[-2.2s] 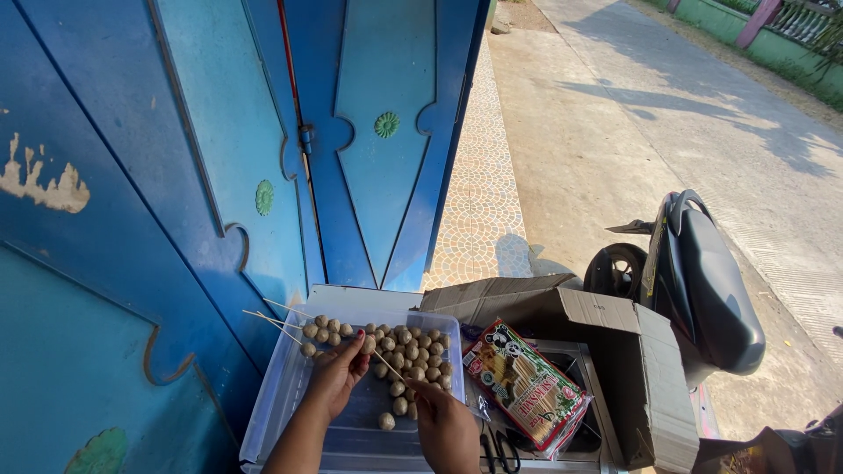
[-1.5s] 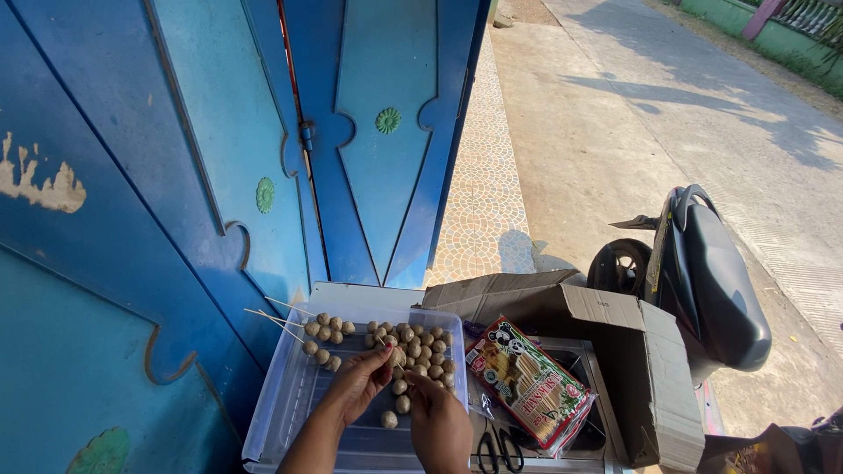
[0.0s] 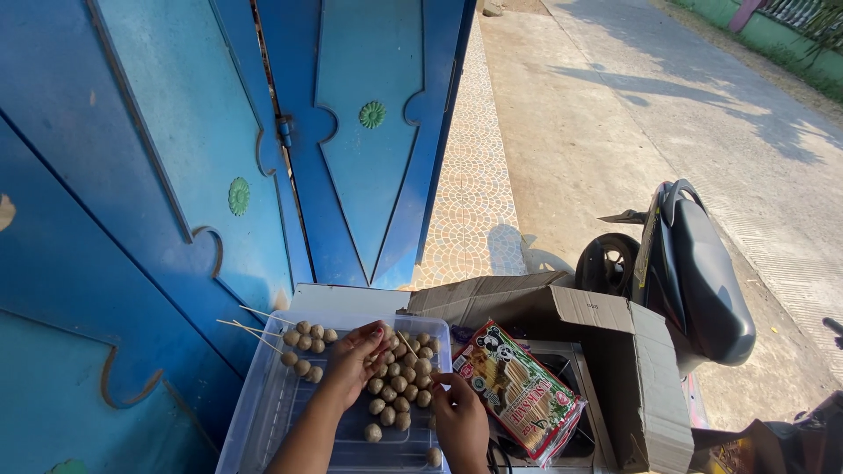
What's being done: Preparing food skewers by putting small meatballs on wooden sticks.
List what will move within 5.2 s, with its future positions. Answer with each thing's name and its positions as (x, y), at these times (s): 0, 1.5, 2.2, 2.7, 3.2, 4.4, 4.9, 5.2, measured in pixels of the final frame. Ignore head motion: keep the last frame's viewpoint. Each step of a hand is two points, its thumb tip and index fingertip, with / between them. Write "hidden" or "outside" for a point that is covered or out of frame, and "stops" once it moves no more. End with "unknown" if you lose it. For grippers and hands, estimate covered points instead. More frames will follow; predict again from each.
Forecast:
wooden skewer: (418, 362) (399, 364) (416, 347) (427, 356) (404, 365) (398, 374) (390, 368) (352, 356)
small meatball: (410, 359) (401, 365) (414, 348) (425, 358) (402, 365) (394, 370) (386, 364) hidden
small meatball: (387, 336) (391, 353) (407, 335) (418, 345) (392, 353) (385, 358) (376, 355) hidden
small meatball: hidden hidden (390, 342) (389, 334) (368, 330) (377, 344) (369, 345) (327, 355)
left hand: (380, 335)/(383, 329) (387, 353)/(393, 349) (391, 356)/(389, 334) (395, 338)/(391, 324) (357, 323)/(365, 322) (368, 340)/(377, 339) (363, 341)/(371, 343) (315, 347)/(326, 353)
right hand: (438, 386)/(436, 380) (416, 385)/(415, 375) (429, 366)/(427, 363) (440, 378)/(437, 376) (421, 386)/(421, 380) (412, 389)/(412, 383) (407, 379)/(406, 373) (348, 374)/(333, 354)

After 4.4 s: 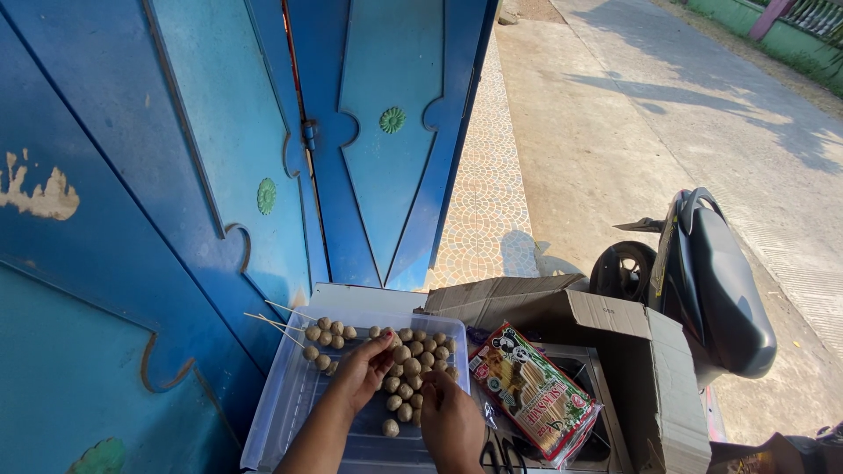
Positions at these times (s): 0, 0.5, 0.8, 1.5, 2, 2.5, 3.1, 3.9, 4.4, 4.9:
wooden skewer: (415, 369) (407, 363) (370, 351) (282, 327) (289, 325) (289, 328) hidden hidden hidden hidden
small meatball: (393, 341) (385, 342) (345, 350) hidden hidden hidden hidden hidden hidden hidden
panda-print skewer packet: (535, 391) (535, 391) (535, 391) (535, 391) (535, 391) (535, 391) (493, 369) (490, 356) stops
left hand: (384, 337)/(393, 337) (379, 338)/(386, 340) (332, 343)/(342, 349) (319, 365)/(329, 371) (328, 359)/(336, 363) (401, 365)/(404, 365) (489, 368)/(489, 361) (522, 401)/(517, 392) (526, 394)/(521, 395) (530, 394)/(524, 391)
right hand: (428, 385)/(428, 380) (423, 375)/(422, 370) (368, 367)/(353, 347) (307, 317)/(302, 316) (328, 334)/(318, 322) (415, 337)/(408, 331) (533, 363)/(525, 355) (531, 404)/(530, 398) (524, 400)/(522, 387) (531, 396)/(530, 395)

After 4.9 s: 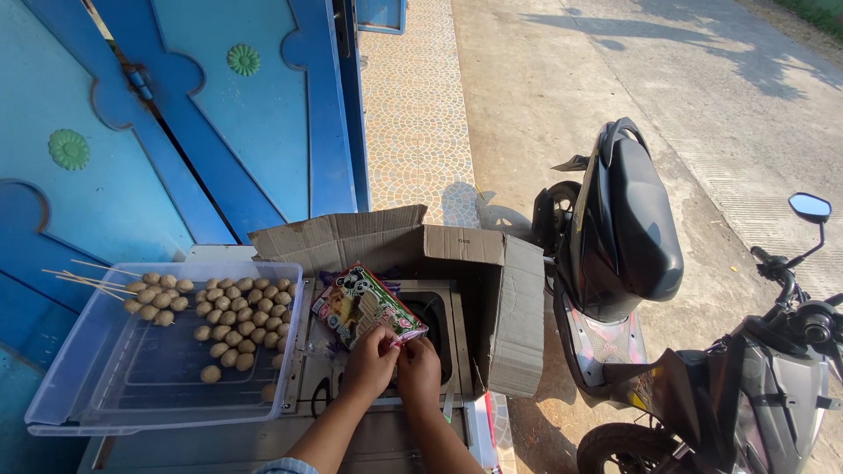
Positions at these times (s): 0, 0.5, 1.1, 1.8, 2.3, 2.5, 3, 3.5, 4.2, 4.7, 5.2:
panda-print skewer packet: (367, 312) (366, 315) (367, 316) (366, 318) (364, 316) (364, 315) (362, 320) (361, 319) (371, 334) stops
bundle of wooden skewers: hidden hidden hidden hidden hidden (397, 348) (427, 348) (434, 365) (402, 317) (352, 320) (313, 335)
left hand: (398, 345)/(393, 343) (395, 346)/(394, 345) (393, 345)/(388, 342) (394, 349)/(390, 346) (392, 349)/(389, 345) (392, 348)/(389, 348) (414, 363)/(432, 321) (413, 343)/(421, 334) (415, 310)/(422, 324) (327, 296)/(339, 301) (294, 310)/(310, 305)
right hand: (401, 348)/(403, 347) (400, 347)/(405, 345) (408, 358)/(417, 355) (407, 342)/(410, 357) (404, 338)/(396, 352) (410, 342)/(408, 353) (436, 347)/(437, 361) (466, 345)/(444, 345) (441, 344)/(420, 331) (437, 339)/(421, 329) (393, 320)/(364, 314)

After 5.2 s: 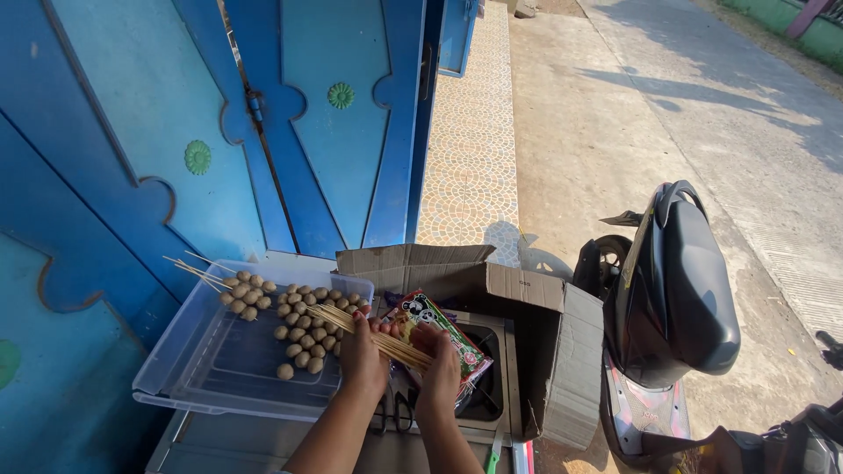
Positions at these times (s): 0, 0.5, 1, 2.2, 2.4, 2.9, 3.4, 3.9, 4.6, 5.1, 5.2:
bundle of wooden skewers: (373, 338) (308, 323) (285, 350) (286, 382) (283, 377) (286, 374) (245, 368) (255, 374) (271, 335) (278, 311) (285, 338)
wooden skewer: hidden hidden hidden hidden (299, 380) (306, 379) (338, 344) (358, 331) (359, 329) (368, 325) (371, 328)
left hand: (358, 313)/(372, 310) (320, 322)/(338, 330) (300, 344)/(311, 354) (294, 369)/(302, 380) (290, 366)/(295, 378) (301, 370)/(302, 378) (233, 379)/(245, 382) (246, 385)/(256, 377) (299, 338)/(295, 341) (294, 318)/(284, 342) (298, 341)/(286, 353)
right hand: (449, 335)/(420, 326) (329, 364)/(338, 355) (281, 370)/(305, 349) (295, 373)/(298, 384) (298, 371)/(303, 380) (305, 370)/(310, 379) (342, 334)/(340, 343) (361, 327)/(358, 334) (363, 324)/(358, 330) (366, 327)/(361, 331) (373, 328)/(368, 334)

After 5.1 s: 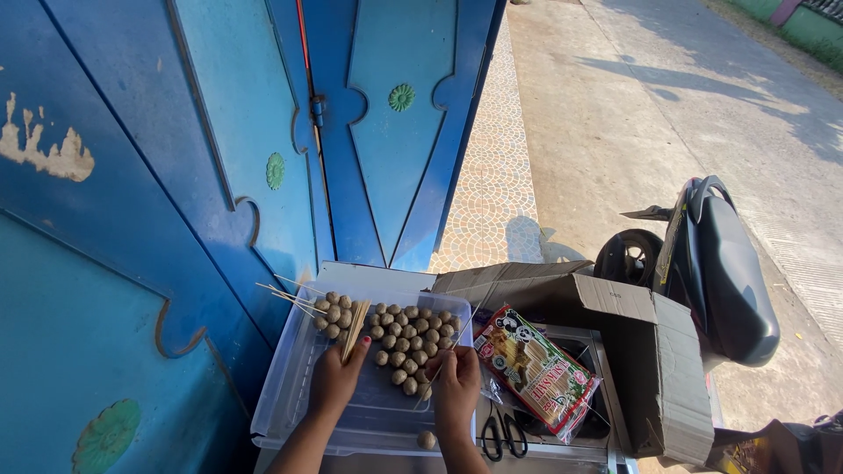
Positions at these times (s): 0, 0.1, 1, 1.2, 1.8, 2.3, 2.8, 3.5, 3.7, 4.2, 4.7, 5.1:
bundle of wooden skewers: (352, 336) (361, 365) (340, 421) (335, 425) stops
wooden skewer: (452, 349) (453, 351) (457, 351) (455, 350) (412, 356) (392, 363) (389, 370) (397, 373) (401, 367) (419, 355) (420, 356) (408, 371)
small meatball: hidden hidden hidden hidden (382, 345) (356, 333) (359, 339) (389, 362) (395, 357) (419, 352) (409, 359) (402, 364)
small meatball: hidden hidden hidden hidden hidden hidden hidden hidden hidden (394, 360) (384, 349) (370, 346)
left hand: (368, 342)/(356, 368) (373, 366)/(360, 379) (374, 424)/(346, 403) (367, 370)/(360, 373) (376, 346)/(379, 339) (350, 323)/(358, 336) (358, 328)/(368, 341) (386, 351)/(398, 362) (394, 350)/(402, 364) (398, 360)/(393, 349) (394, 356)/(378, 346) (361, 344)/(368, 336)
right hand: (450, 351)/(445, 356) (456, 351)/(451, 357) (459, 348)/(454, 354) (460, 348)/(454, 350) (421, 372)/(418, 358) (405, 377)/(396, 360) (399, 382)/(388, 366) (403, 384)/(399, 369) (405, 381)/(406, 376) (418, 355)/(418, 350) (419, 358)/(416, 354) (422, 386)/(419, 381)

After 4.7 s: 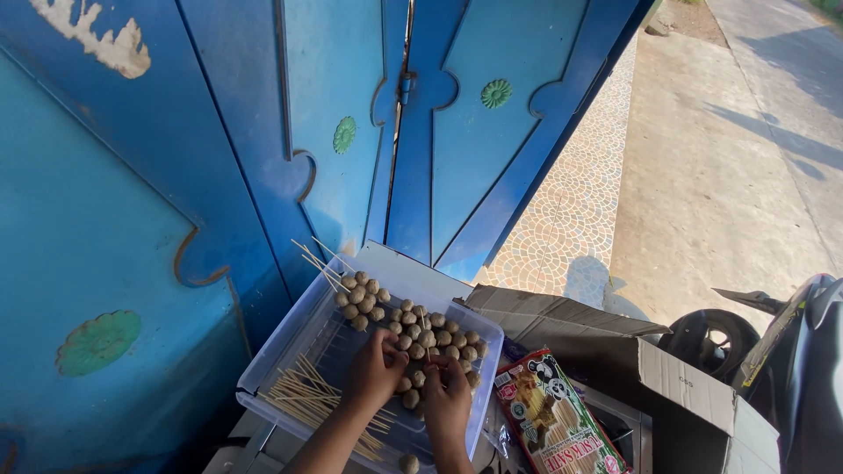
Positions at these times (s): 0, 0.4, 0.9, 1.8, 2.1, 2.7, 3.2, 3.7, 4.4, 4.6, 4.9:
wooden skewer: (432, 366) (416, 377) (405, 392) (414, 395) (414, 393) (430, 385) (412, 383) (413, 386) (419, 378) stops
small meatball: (421, 365) (411, 368) (403, 386) (407, 385) (410, 378) (430, 377) (407, 372) (407, 373) (411, 363) stops
small meatball: (399, 345) (386, 338) (382, 338) (403, 369) (407, 360) (421, 365) (400, 357) (399, 359) (402, 350) stops
small meatball: hidden hidden hidden hidden hidden (386, 348) (389, 328) (392, 339) (394, 333) stops
left hand: (407, 356)/(394, 340) (378, 333)/(387, 327) (376, 333)/(382, 333) (396, 350)/(401, 356) (403, 353)/(409, 359) (392, 347)/(391, 341) (382, 323)/(388, 322) (386, 334)/(391, 334) (388, 328)/(394, 330) stops
right hand: (431, 367)/(429, 362) (424, 398)/(423, 391) (416, 414)/(415, 410) (413, 406)/(414, 398) (420, 405)/(420, 397) (432, 391)/(433, 385) (418, 399)/(417, 391) (419, 400)/(417, 391) (431, 395)/(429, 392) (431, 393)/(430, 387) (428, 391)/(427, 384)

